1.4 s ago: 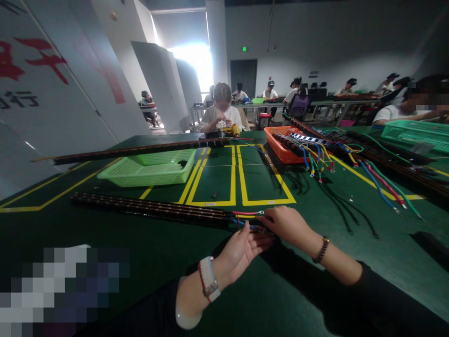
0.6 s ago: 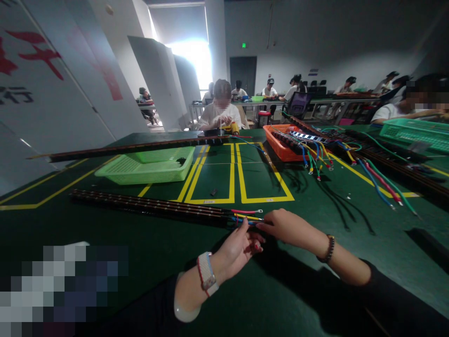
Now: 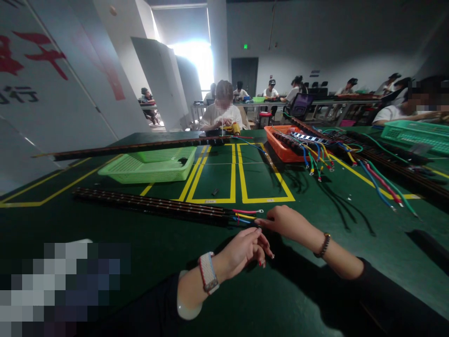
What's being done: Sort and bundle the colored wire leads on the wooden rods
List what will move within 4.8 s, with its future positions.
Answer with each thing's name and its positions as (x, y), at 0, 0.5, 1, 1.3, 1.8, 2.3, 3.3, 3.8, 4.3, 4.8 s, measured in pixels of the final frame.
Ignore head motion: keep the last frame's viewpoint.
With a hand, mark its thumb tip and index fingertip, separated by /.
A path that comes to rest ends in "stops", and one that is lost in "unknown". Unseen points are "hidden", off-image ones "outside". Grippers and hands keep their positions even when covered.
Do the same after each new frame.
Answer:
left hand: (261, 227)/(266, 241) (262, 228)/(266, 242) (261, 229)/(266, 242) (262, 228)/(266, 241) (253, 219)/(274, 240) (248, 215)/(260, 222) (247, 215)/(260, 224) (243, 214)/(267, 227) stops
right hand: (256, 220)/(272, 227) (248, 223)/(250, 216) (249, 225)/(252, 219) (249, 225)/(253, 220) (252, 222)/(253, 220) (251, 225)/(253, 222) (251, 228)/(253, 225) (255, 221)/(261, 226) (254, 208)/(258, 212) (255, 205)/(258, 210)

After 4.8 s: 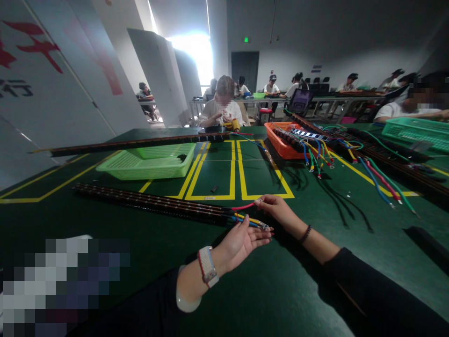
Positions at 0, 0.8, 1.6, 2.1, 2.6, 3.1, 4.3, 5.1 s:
left hand: (245, 210)/(269, 227) (247, 213)/(264, 225) (249, 212)/(266, 226) (246, 211)/(267, 225) (257, 220)/(267, 232) (259, 224)/(265, 232) (259, 224)/(266, 233) (251, 213)/(266, 217)
right hand: (254, 202)/(257, 207) (257, 222)/(267, 232) (256, 214)/(267, 221) (255, 223)/(268, 232) (257, 216)/(268, 224) (255, 210)/(271, 219) (247, 217)/(256, 217) (254, 217)/(251, 214)

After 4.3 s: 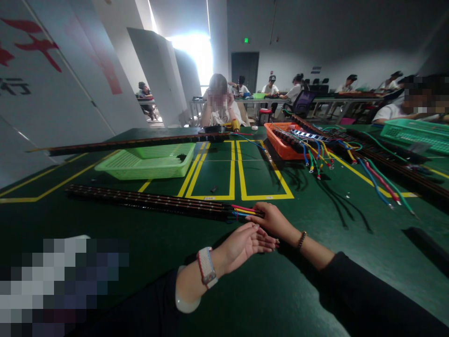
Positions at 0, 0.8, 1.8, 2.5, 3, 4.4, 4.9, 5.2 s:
left hand: (259, 225)/(265, 234) (250, 213)/(265, 218) (248, 213)/(256, 220) (247, 213)/(260, 223) (244, 211)/(266, 227) (250, 216)/(263, 222) stops
right hand: (246, 217)/(255, 217) (253, 218)/(251, 215) (251, 228)/(251, 222) (256, 221)/(263, 225) (253, 206)/(257, 210) (254, 216)/(256, 220) (255, 211)/(257, 212) (256, 211)/(267, 215)

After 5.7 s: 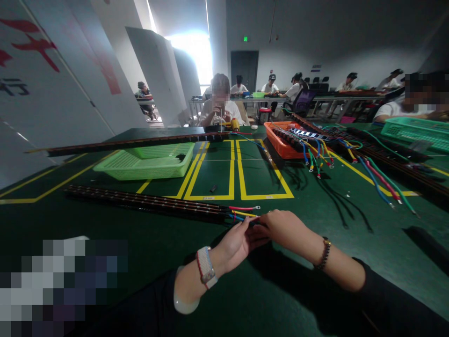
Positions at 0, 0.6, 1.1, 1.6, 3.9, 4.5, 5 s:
dark rod assembly with short red, yellow and blue leads: (161, 204) (160, 203) (155, 206) (158, 206) hidden hidden (354, 60)
left hand: (250, 215)/(261, 221) (264, 229)/(264, 238) (280, 251)/(274, 253) (272, 239)/(270, 248) (272, 236)/(262, 272) (267, 244)/(259, 274) (269, 243)/(260, 274)
right hand: (258, 224)/(263, 227) (256, 219)/(271, 225) (248, 220)/(247, 205) (241, 223)/(244, 211) unknown

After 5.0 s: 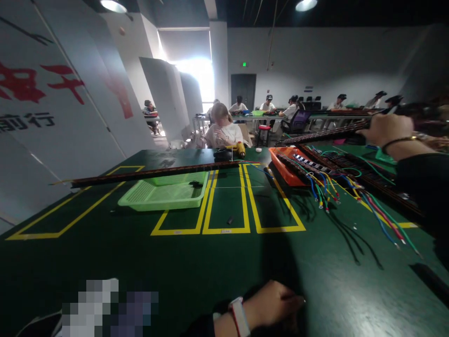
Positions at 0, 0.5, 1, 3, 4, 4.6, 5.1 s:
dark rod assembly with short red, yellow and blue leads: (351, 129) (326, 166) (312, 160) stops
dark rod assembly with long colored leads and white zip tie: (166, 172) (166, 172) (166, 172) (192, 169) (171, 244) (173, 245) (172, 249)
right hand: (346, 130)/(376, 127) (335, 172)/(348, 177) (314, 166)/(321, 153) (198, 170)/(202, 163) (224, 262)/(226, 246) (286, 248)/(284, 244) (290, 256)/(289, 256)

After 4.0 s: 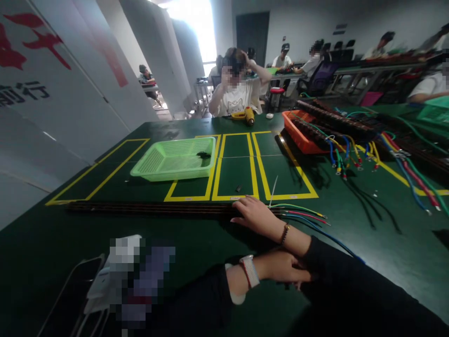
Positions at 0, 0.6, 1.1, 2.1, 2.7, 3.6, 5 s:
dark rod assembly with long colored leads and white zip tie: (182, 208) (189, 211) (187, 220) (185, 224) (188, 218) (193, 218) (200, 218)
left hand: (319, 279)/(305, 289) (325, 270)/(306, 281) (326, 278)/(306, 286) (328, 272)/(308, 283) (291, 222)/(311, 245) (287, 219)/(292, 224) (290, 219)/(301, 231)
right hand: (234, 224)/(236, 210) (299, 213)/(295, 209) (302, 220)/(300, 220) (288, 222)/(283, 226) (283, 226)/(281, 226) (291, 233)/(286, 226) (296, 208)/(294, 208)

